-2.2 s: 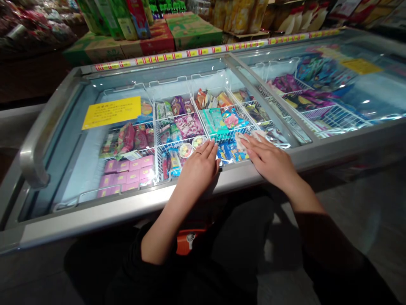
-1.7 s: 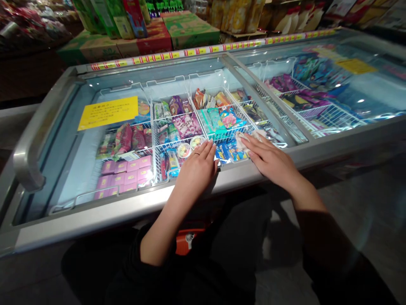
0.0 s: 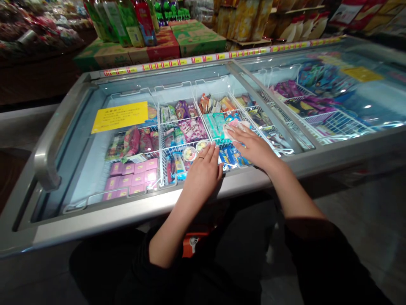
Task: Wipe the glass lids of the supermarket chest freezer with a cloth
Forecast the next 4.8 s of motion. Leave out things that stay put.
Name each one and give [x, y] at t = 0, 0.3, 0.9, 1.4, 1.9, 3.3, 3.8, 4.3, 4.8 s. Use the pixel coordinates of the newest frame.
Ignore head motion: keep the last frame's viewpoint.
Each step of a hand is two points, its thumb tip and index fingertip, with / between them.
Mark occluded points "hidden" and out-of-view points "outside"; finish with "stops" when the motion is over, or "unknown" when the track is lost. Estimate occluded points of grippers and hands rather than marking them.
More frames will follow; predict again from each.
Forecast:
small white cloth: [233, 130] [239, 134] [231, 134] [229, 133] [227, 127] [228, 117] [222, 111] [218, 109] [216, 106]
left hand: [221, 162]/[219, 147] [222, 163]/[220, 148] [217, 140]/[214, 124] [216, 141]/[213, 125] [214, 141]/[211, 125] [215, 142]/[212, 127] [215, 141]/[213, 128] [215, 141]/[212, 128] [208, 121]/[203, 109]
right hand: [235, 142]/[224, 132] [240, 142]/[228, 135] [235, 139]/[224, 135] [233, 137]/[226, 120] [234, 132]/[217, 125] [230, 118]/[221, 118] [222, 119]/[215, 112] [221, 116]/[210, 112] [220, 114]/[210, 110]

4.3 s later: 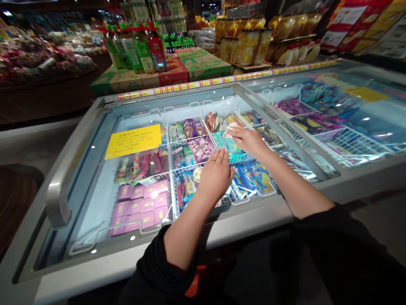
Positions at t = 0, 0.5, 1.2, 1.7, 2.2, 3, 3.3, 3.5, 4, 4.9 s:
small white cloth: [232, 131] [229, 129] [229, 131] [223, 123] [218, 118] [218, 118] [211, 114] [217, 116] [210, 117] [200, 112]
left hand: [232, 166]/[228, 151] [224, 144]/[217, 132] [219, 145]/[214, 134] [220, 145]/[214, 134] [218, 143]/[213, 132] [209, 140]/[202, 130] [207, 139]/[200, 130] stops
right hand: [235, 138]/[224, 134] [234, 136]/[223, 132] [236, 138]/[223, 132] [228, 131]/[217, 127] [222, 123]/[212, 119] [222, 122]/[212, 116] [217, 117]/[208, 112] [223, 119]/[213, 113] [214, 119]/[206, 115] [202, 116]/[198, 114]

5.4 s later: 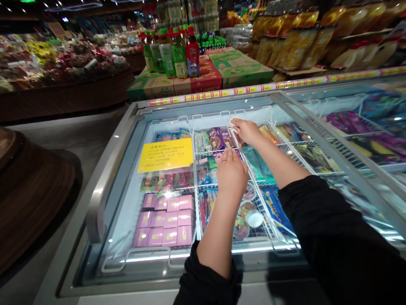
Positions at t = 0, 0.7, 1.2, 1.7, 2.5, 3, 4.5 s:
small white cloth: [233, 125] [230, 129] [229, 127] [225, 127] [209, 128] [200, 131] [177, 134]
left hand: [242, 162]/[233, 149] [198, 161]/[195, 148] [198, 160]/[194, 148] [195, 159]/[195, 148] [184, 158]/[182, 148] [175, 157]/[172, 148] [169, 156]/[166, 148]
right hand: [235, 128]/[229, 123] [234, 134]/[226, 128] [233, 132]/[226, 125] [227, 132]/[219, 126] [214, 134]/[203, 126] [205, 137]/[193, 131] [182, 138]/[172, 133]

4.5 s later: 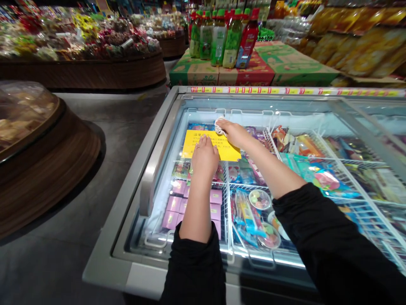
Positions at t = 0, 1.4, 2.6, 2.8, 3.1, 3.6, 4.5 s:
small white cloth: [219, 126] [207, 121] [191, 124] [194, 128] [187, 123] [189, 121] [198, 115]
left hand: [213, 147]/[209, 138] [200, 144]/[198, 138] [198, 151]/[201, 141] [194, 150]/[200, 141] [194, 150]/[198, 141] [195, 149]/[199, 142] [192, 148]/[195, 140]
right hand: [224, 130]/[213, 124] [210, 126]/[201, 119] [195, 128]/[185, 121] [196, 131]/[185, 124] [192, 128]/[181, 121] [194, 126]/[184, 119] [201, 122]/[191, 115]

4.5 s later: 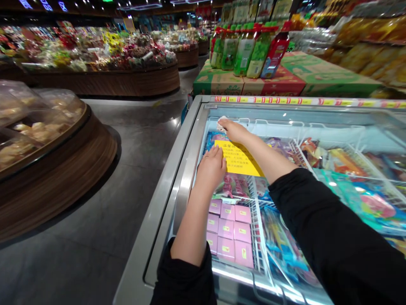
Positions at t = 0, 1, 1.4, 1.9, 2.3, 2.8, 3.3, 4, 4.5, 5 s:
small white cloth: [222, 124] [227, 120] [222, 128] [222, 124] [222, 120] [221, 117] [221, 117] [217, 121] [217, 118] [217, 116]
right hand: [225, 131]/[215, 123] [230, 127]/[220, 120] [225, 132]/[214, 127] [225, 131]/[215, 123] [225, 128]/[216, 121] [224, 123]/[215, 117] [224, 124]/[214, 118] [222, 126]/[212, 122] [222, 122]/[211, 117] [222, 119]/[212, 115]

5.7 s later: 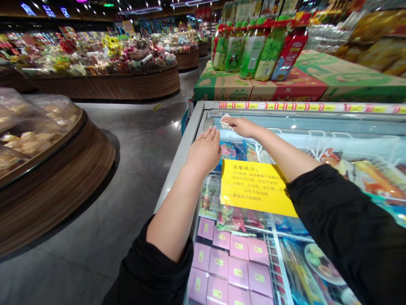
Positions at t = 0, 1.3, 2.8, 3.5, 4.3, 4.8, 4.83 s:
small white cloth: [226, 121] [228, 115] [231, 122] [237, 136] [237, 147] stops
left hand: [218, 145]/[220, 132] [225, 149]/[231, 139] [225, 151]/[229, 147] [224, 152]/[225, 155] [228, 149]/[233, 138] [242, 159]/[238, 146] [240, 160]/[237, 147]
right hand: [228, 126]/[218, 121] [230, 122]/[221, 116] [237, 131]/[224, 123] [242, 142]/[227, 135] [245, 151]/[241, 135] [261, 163]/[253, 149] [262, 164]/[253, 150]

